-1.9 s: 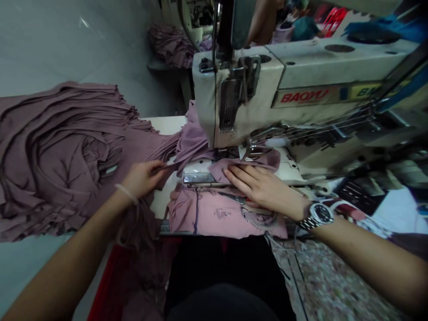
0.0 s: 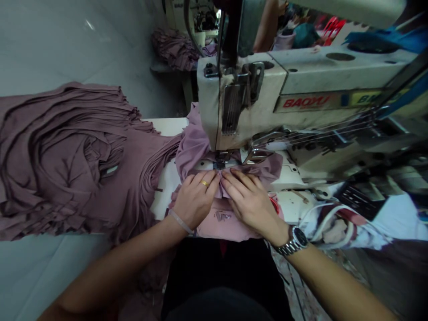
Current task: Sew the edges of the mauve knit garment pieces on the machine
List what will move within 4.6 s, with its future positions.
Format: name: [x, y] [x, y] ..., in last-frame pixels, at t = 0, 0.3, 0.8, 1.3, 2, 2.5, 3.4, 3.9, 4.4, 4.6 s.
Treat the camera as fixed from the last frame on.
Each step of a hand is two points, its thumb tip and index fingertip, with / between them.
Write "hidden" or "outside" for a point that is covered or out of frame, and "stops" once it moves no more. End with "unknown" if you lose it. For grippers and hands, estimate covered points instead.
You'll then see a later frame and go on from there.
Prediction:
mauve knit garment piece: hidden hidden hidden hidden hidden hidden [155, 156] [177, 142] [186, 139] [193, 148]
left hand: [213, 189]/[220, 176] [211, 190]/[221, 175] [211, 187]/[221, 172] [213, 185]/[220, 175] [215, 177]/[218, 169] [215, 178]/[219, 170] [174, 135]/[171, 132] [196, 111]/[195, 111] [163, 156]/[169, 154] [156, 159]/[150, 163]
right hand: [229, 195]/[221, 180] [229, 193]/[222, 180] [226, 190]/[223, 174] [229, 187]/[221, 176] [232, 176]/[222, 168] [232, 179]/[224, 168] unknown

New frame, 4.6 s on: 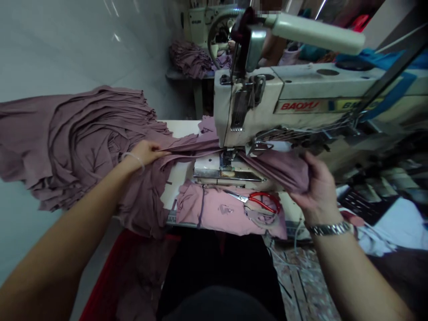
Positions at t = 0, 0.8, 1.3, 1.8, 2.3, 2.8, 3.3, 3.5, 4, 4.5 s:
left hand: [170, 154]/[164, 157] [216, 179]/[229, 171] [213, 180]/[222, 168] [219, 181]/[225, 169] [219, 184]/[228, 172] [220, 181]/[226, 170] [218, 180]/[227, 169] [218, 180]/[227, 169] [219, 178]/[227, 167] [222, 178]/[227, 173]
right hand: [303, 152]/[281, 150] [253, 179]/[244, 167] [245, 184]/[237, 173] [239, 186]/[233, 174] [239, 186]/[233, 173] [236, 184]/[228, 174] [236, 183]/[229, 173] [237, 183]/[230, 175] [232, 179]/[229, 167] [233, 180]/[228, 173]

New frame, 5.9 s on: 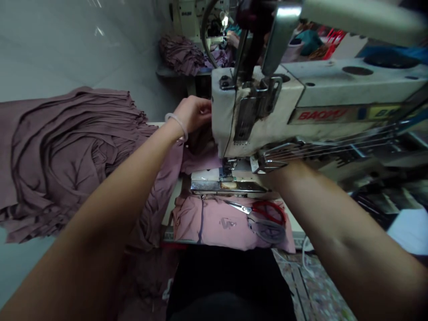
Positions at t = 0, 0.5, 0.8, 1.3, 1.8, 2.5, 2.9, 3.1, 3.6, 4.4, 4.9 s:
mauve knit garment piece: [184, 147] [193, 145] [211, 157] [202, 154] [201, 154] [200, 154] [201, 153] stops
mauve knit garment piece: hidden hidden hidden hidden hidden hidden hidden hidden hidden [158, 165] [173, 154]
left hand: [208, 117]/[207, 119] [145, 151]/[140, 152] [139, 146]/[137, 149] [211, 190]/[224, 182] [217, 196]/[224, 182] [218, 194]/[226, 181] [220, 191]/[227, 175] [220, 191]/[227, 181] [225, 188]/[227, 179] [175, 145]/[172, 149] [191, 123]/[194, 124]

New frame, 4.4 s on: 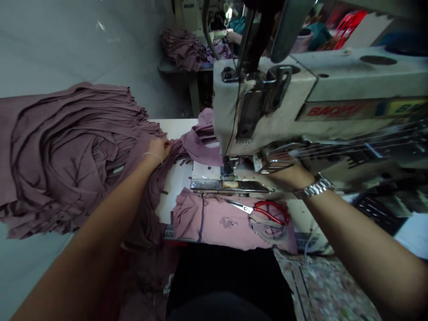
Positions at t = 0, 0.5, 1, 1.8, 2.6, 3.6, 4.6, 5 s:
mauve knit garment piece: [159, 162] [174, 152] [190, 146] [207, 158] [214, 173] [203, 157] stops
left hand: [176, 142]/[173, 146] [192, 119]/[195, 120] [164, 167]/[167, 160] [166, 171]/[163, 172] [212, 192]/[209, 174] [210, 190]/[226, 176] [219, 195]/[228, 180] [219, 190]/[228, 176]

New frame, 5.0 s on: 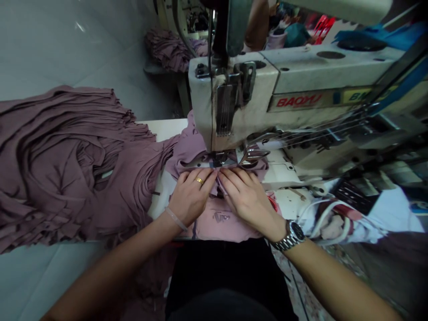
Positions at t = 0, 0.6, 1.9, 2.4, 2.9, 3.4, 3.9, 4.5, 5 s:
mauve knit garment piece: hidden hidden [148, 164] [161, 156] [176, 147] [180, 149] [183, 152] [186, 154] [186, 148]
left hand: [208, 187]/[216, 172] [211, 189]/[218, 181] [160, 144]/[156, 146] unknown

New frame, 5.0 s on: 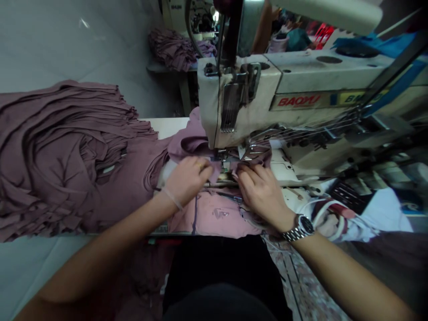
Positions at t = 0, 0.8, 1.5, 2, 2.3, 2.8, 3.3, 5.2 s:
mauve knit garment piece: [189, 145] [189, 151] [190, 150] [188, 150] [188, 149] [188, 149] [188, 149] [204, 144]
left hand: [205, 171]/[211, 165] [208, 189]/[216, 180] [206, 193]/[218, 182] [213, 184]/[219, 171] [214, 185]/[219, 171] [212, 183]/[220, 169] [212, 183]/[219, 173] [183, 121]/[186, 117]
right hand: [238, 180]/[239, 178] [234, 188]/[220, 174] [233, 186]/[222, 171] [232, 185]/[224, 173] [229, 188]/[220, 178] [228, 187]/[220, 172] [225, 183]/[219, 171] unknown

